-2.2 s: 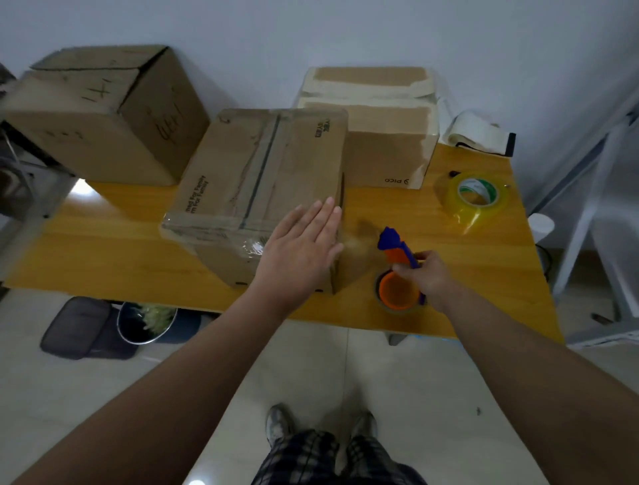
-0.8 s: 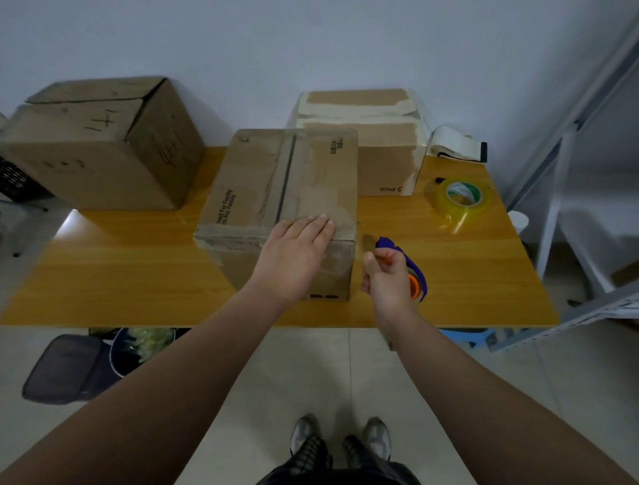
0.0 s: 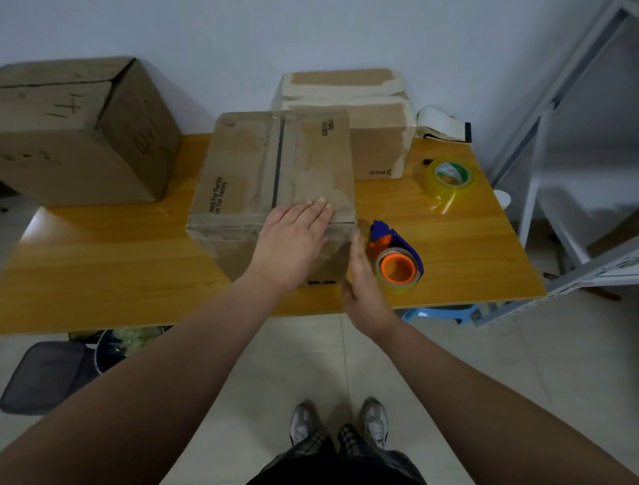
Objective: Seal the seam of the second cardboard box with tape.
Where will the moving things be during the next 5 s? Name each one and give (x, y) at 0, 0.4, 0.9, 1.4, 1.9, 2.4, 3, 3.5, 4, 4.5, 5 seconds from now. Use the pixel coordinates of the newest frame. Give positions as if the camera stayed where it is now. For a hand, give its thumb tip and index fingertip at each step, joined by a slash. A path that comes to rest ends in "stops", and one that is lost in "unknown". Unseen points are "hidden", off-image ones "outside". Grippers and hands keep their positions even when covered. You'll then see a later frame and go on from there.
left hand: (325, 229)/(326, 197) (327, 227)/(329, 193) (320, 228)/(329, 194) (323, 228)/(328, 193) (259, 260)/(271, 216) (242, 245)/(250, 202) (219, 201)/(233, 184) (221, 248)/(223, 205) (299, 207)/(302, 174) (306, 224)/(304, 178) (328, 219)/(324, 184)
right hand: (343, 283)/(353, 230) (336, 248)/(350, 231) (336, 241)/(355, 217) (346, 231)/(339, 209) (356, 263)/(346, 210) (273, 262)/(266, 211) (220, 198)/(231, 186) (231, 240)/(240, 203) (327, 203)/(309, 185) (319, 231)/(324, 192) (351, 195)/(349, 173)

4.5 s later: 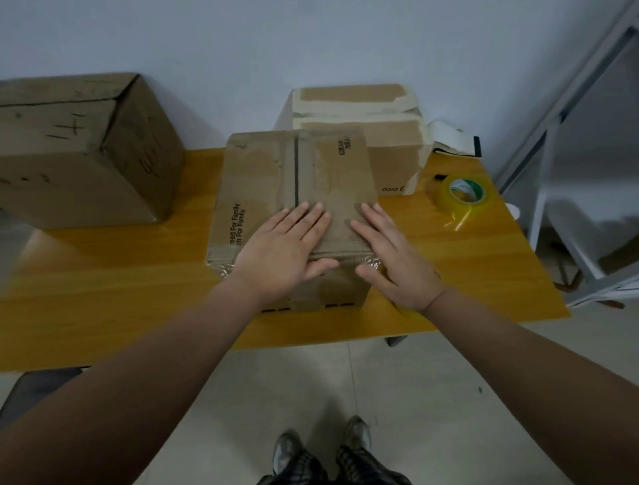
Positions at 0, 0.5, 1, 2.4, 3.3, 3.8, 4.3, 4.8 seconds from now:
brown cardboard box with printed logos: (295, 215) (295, 215) (307, 222) (261, 251) (297, 220) (289, 224) stops
blue and orange tape dispenser: (426, 282) (426, 282) (426, 282) (426, 282) (409, 278) (409, 278) (405, 238) (360, 255)
left hand: (338, 258)/(330, 206) (358, 252)/(350, 212) (241, 267)/(242, 230) (232, 349)/(236, 298) (334, 275)/(354, 236) (351, 280)/(360, 238) (341, 275)/(342, 234) (296, 270)/(284, 231)
right hand: (349, 264)/(351, 221) (382, 225)/(376, 200) (383, 223)/(372, 239) (246, 268)/(331, 261) (424, 280)/(427, 251) (427, 283)/(431, 269) (415, 261)/(439, 197) (348, 272)/(368, 215)

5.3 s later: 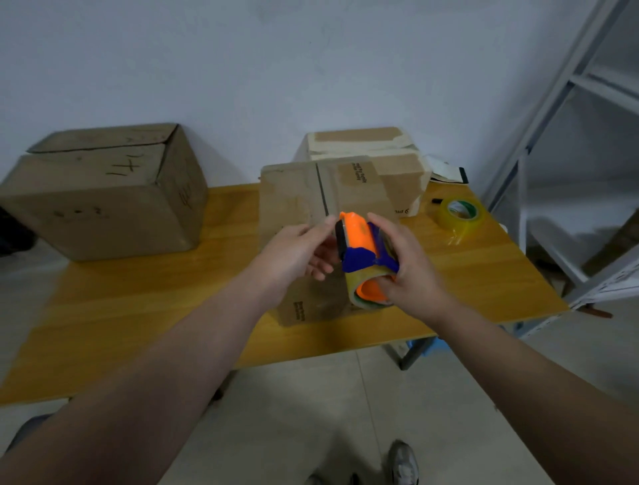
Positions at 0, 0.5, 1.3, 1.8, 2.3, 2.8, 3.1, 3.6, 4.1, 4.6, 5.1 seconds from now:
blue and orange tape dispenser: (366, 260) (349, 254) (309, 249) (310, 249) (310, 252) (311, 252) (311, 250) (310, 248) (309, 249) (331, 237) (397, 235)
left hand: (336, 214)/(338, 247) (252, 241)/(256, 257) (230, 254)/(215, 270) (258, 264)/(257, 288) (247, 262)/(236, 268) (260, 269)/(248, 256) (274, 281)/(276, 229) (282, 285)/(283, 231) (279, 278)/(282, 252) (278, 262)/(277, 231) (281, 264)/(278, 231)
right hand: (373, 277)/(369, 212) (353, 289)/(342, 219) (316, 254)/(290, 218) (320, 253)/(293, 219) (321, 255)/(294, 220) (321, 255)/(295, 221) (321, 254)/(295, 219) (321, 254)/(294, 220) (322, 257)/(294, 221) (344, 255)/(311, 209) (395, 248)/(368, 211)

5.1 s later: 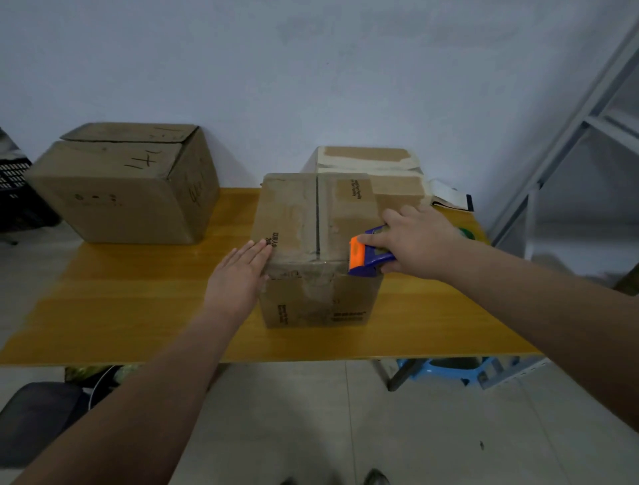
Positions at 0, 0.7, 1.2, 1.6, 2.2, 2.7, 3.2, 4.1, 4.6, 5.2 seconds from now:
blue and orange tape dispenser: (370, 253) (368, 254) (441, 243) (442, 244) (466, 254) (432, 271) (455, 290) (416, 310) stops
left hand: (266, 268)/(268, 236) (353, 269)/(348, 234) (352, 267)/(344, 233) (403, 268)/(395, 228) (382, 263)/(392, 230) (401, 263)/(400, 234) (393, 262)/(392, 234) (390, 270)/(379, 254) (369, 275)/(368, 241) (368, 278)/(368, 241)
right hand: (373, 266)/(352, 228) (373, 264)/(354, 225) (450, 259)/(428, 215) (451, 259)/(435, 217) (486, 272)/(457, 233) (435, 273)/(414, 259) (445, 297)/(447, 292) (435, 242)/(399, 257) (389, 266)/(392, 260) (385, 282)/(389, 276)

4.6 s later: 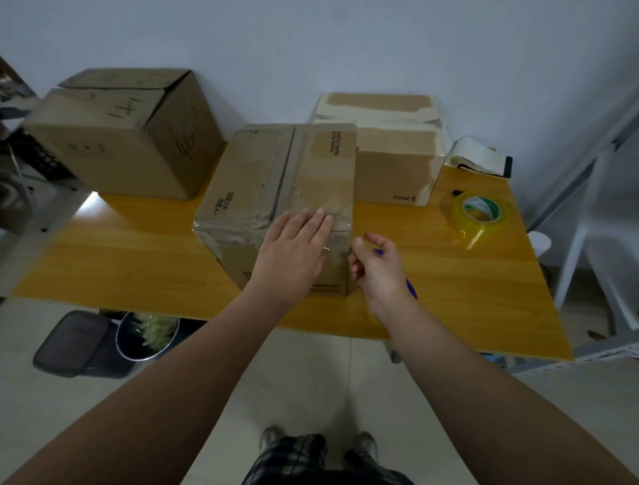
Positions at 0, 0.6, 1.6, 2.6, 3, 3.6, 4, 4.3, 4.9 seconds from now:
left hand: (323, 248)/(326, 208) (322, 252)/(325, 208) (324, 252)/(329, 207) (324, 253)/(329, 208) (303, 256)/(307, 209) (200, 230)/(211, 222) (230, 232)/(245, 202) (233, 240)/(244, 198) (281, 236)/(297, 191)
right hand: (355, 240)/(364, 233) (355, 257)/(363, 250) (341, 263)/(352, 255) (329, 237)/(353, 238) (333, 274)/(327, 219) (286, 231)/(310, 215) (228, 212)/(260, 186) (247, 243)/(267, 207) (304, 226)/(322, 206)

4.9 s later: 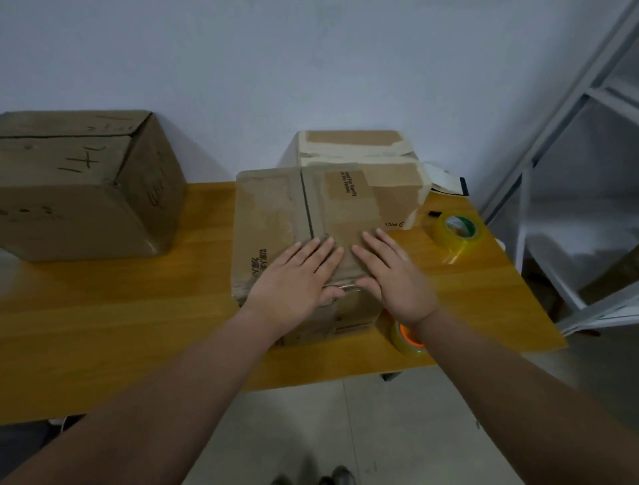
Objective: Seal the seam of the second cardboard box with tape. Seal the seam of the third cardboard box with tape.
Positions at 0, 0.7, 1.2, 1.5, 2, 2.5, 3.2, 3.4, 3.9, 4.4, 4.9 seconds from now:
brown cardboard box with printed logos: (310, 250) (310, 250) (312, 256) (228, 288) (199, 270) (219, 234) (239, 166) stops
cardboard box with handwritten marks: (85, 185) (85, 185) (85, 185) (85, 185) (85, 185) (85, 185) (85, 185) (85, 185) (87, 187) (86, 227) (129, 292)
left hand: (343, 290)/(343, 240) (373, 281)/(367, 234) (231, 310)/(242, 261) (156, 359)/(184, 300) (216, 318)/(215, 267) (149, 246)/(168, 214) (197, 167)/(201, 138) (163, 170)/(166, 140) (21, 203)/(26, 171) (40, 260)/(26, 211) (131, 363)/(110, 305)
right hand: (352, 274)/(356, 249) (383, 235)/(388, 217) (386, 238)/(388, 219) (311, 238)/(322, 225) (239, 276)/(269, 247) (267, 213)/(283, 198) (270, 169)/(281, 144) (208, 163)/(205, 137) (96, 198)/(103, 163) (101, 246)/(105, 210) (189, 341)/(185, 299)

